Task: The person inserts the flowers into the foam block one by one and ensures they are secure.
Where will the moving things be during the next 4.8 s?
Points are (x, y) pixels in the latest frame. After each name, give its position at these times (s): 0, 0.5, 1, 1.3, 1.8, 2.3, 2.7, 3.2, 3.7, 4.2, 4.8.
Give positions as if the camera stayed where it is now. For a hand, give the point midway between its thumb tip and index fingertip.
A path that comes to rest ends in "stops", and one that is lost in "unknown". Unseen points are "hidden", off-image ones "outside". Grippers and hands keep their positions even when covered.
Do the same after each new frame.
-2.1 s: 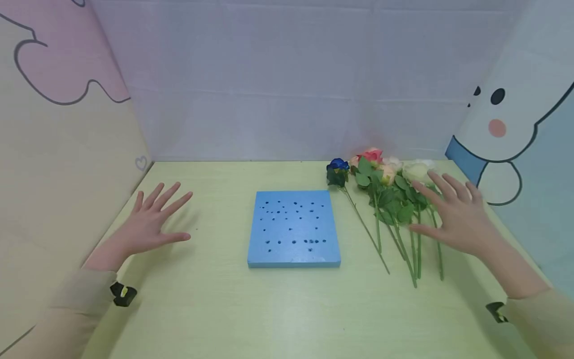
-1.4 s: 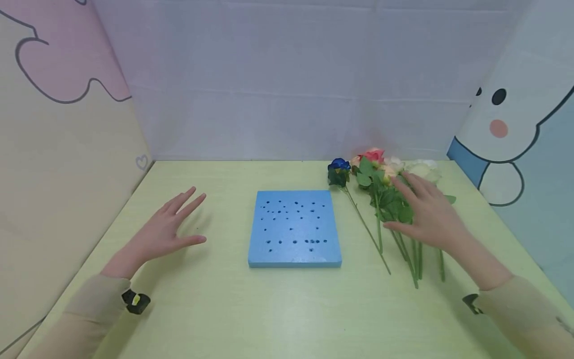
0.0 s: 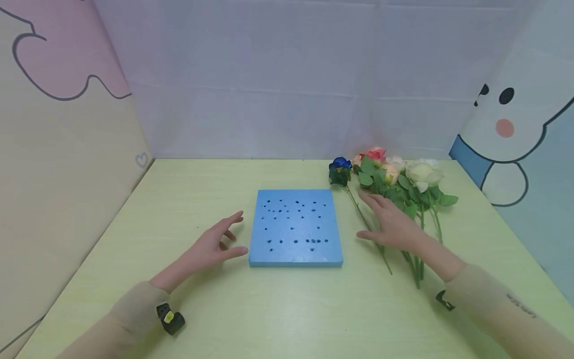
blue rose: (352, 195) (352, 195) (352, 195) (352, 195) (350, 195) (346, 195) (344, 193) (333, 167) (318, 134) (291, 117) (270, 108)
left hand: (244, 231) (251, 233) (252, 235) stops
right hand: (357, 212) (358, 218) (359, 220) (360, 219) (358, 218) (357, 216) (354, 218) (344, 200) (322, 177) (292, 164) (265, 161)

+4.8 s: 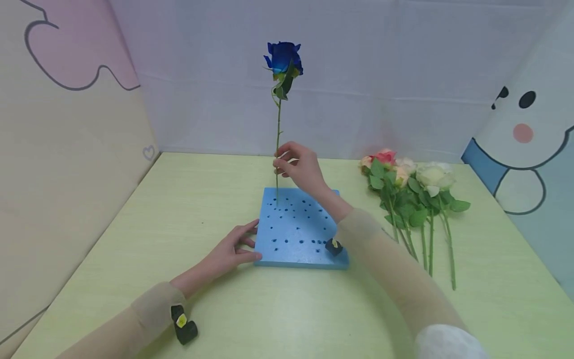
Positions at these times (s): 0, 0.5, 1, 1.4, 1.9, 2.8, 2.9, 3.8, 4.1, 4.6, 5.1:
blue rose: (280, 105) (271, 108) (266, 113) (265, 114) (266, 116) (264, 130) (264, 131) stops
right hand: (273, 159) (264, 160) (261, 164) (260, 167) (260, 169) (261, 179) (260, 180) (260, 181) (259, 179) (265, 176) (281, 175)

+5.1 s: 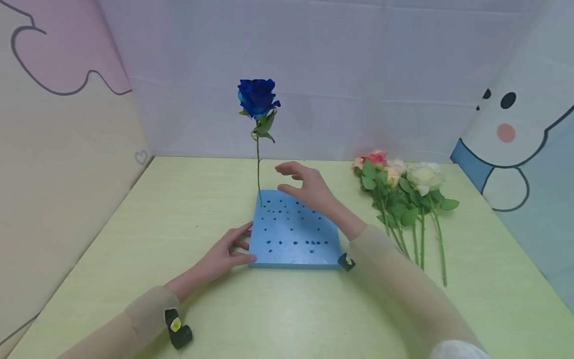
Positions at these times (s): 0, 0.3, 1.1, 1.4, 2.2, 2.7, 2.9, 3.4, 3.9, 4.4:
pink rose: (379, 183) (379, 183) (379, 183) (379, 183) (379, 183) (379, 183) (380, 184) (375, 182) (372, 171) (362, 160)
right hand: (276, 177) (287, 178) (338, 194) (361, 199) (383, 211) (381, 216) (380, 216) (380, 213) (378, 204) (367, 194)

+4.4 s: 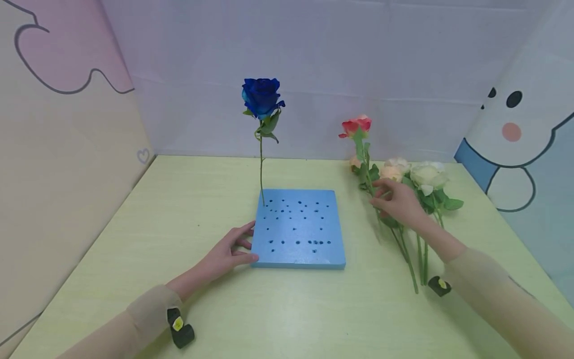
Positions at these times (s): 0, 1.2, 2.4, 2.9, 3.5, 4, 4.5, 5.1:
pink rose: (364, 160) (310, 141) (289, 134) (289, 134) (285, 137) (284, 138) (287, 139) (290, 143)
right hand: (369, 194) (310, 175) (284, 172) (285, 172) (284, 179) (281, 180) (282, 184) (284, 187)

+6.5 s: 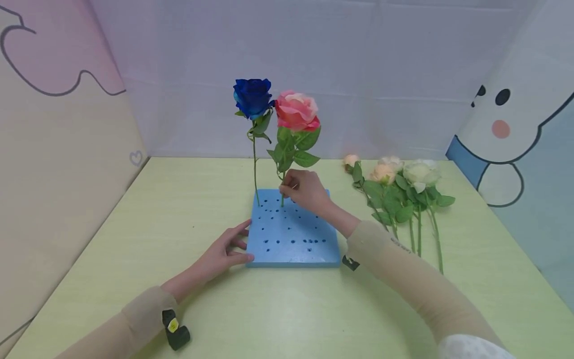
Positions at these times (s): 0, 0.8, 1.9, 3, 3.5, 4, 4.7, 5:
right hand: (280, 189) (280, 188) (285, 185) (331, 184) (353, 192) (366, 203) (372, 212) (371, 214)

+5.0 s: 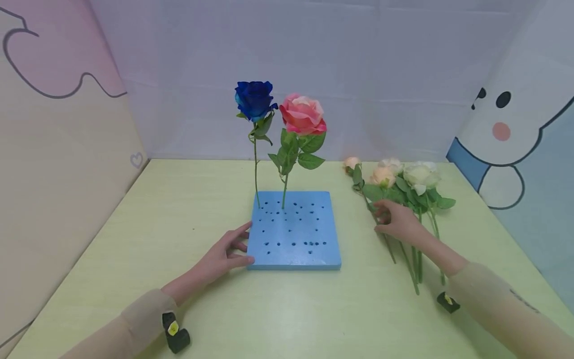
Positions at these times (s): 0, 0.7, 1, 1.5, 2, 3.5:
small peach rosebud: (367, 201) (362, 196) (365, 188) (362, 178) (353, 164) (321, 134)
right hand: (372, 216) (371, 216) (371, 211) (367, 203) (355, 195) (315, 176)

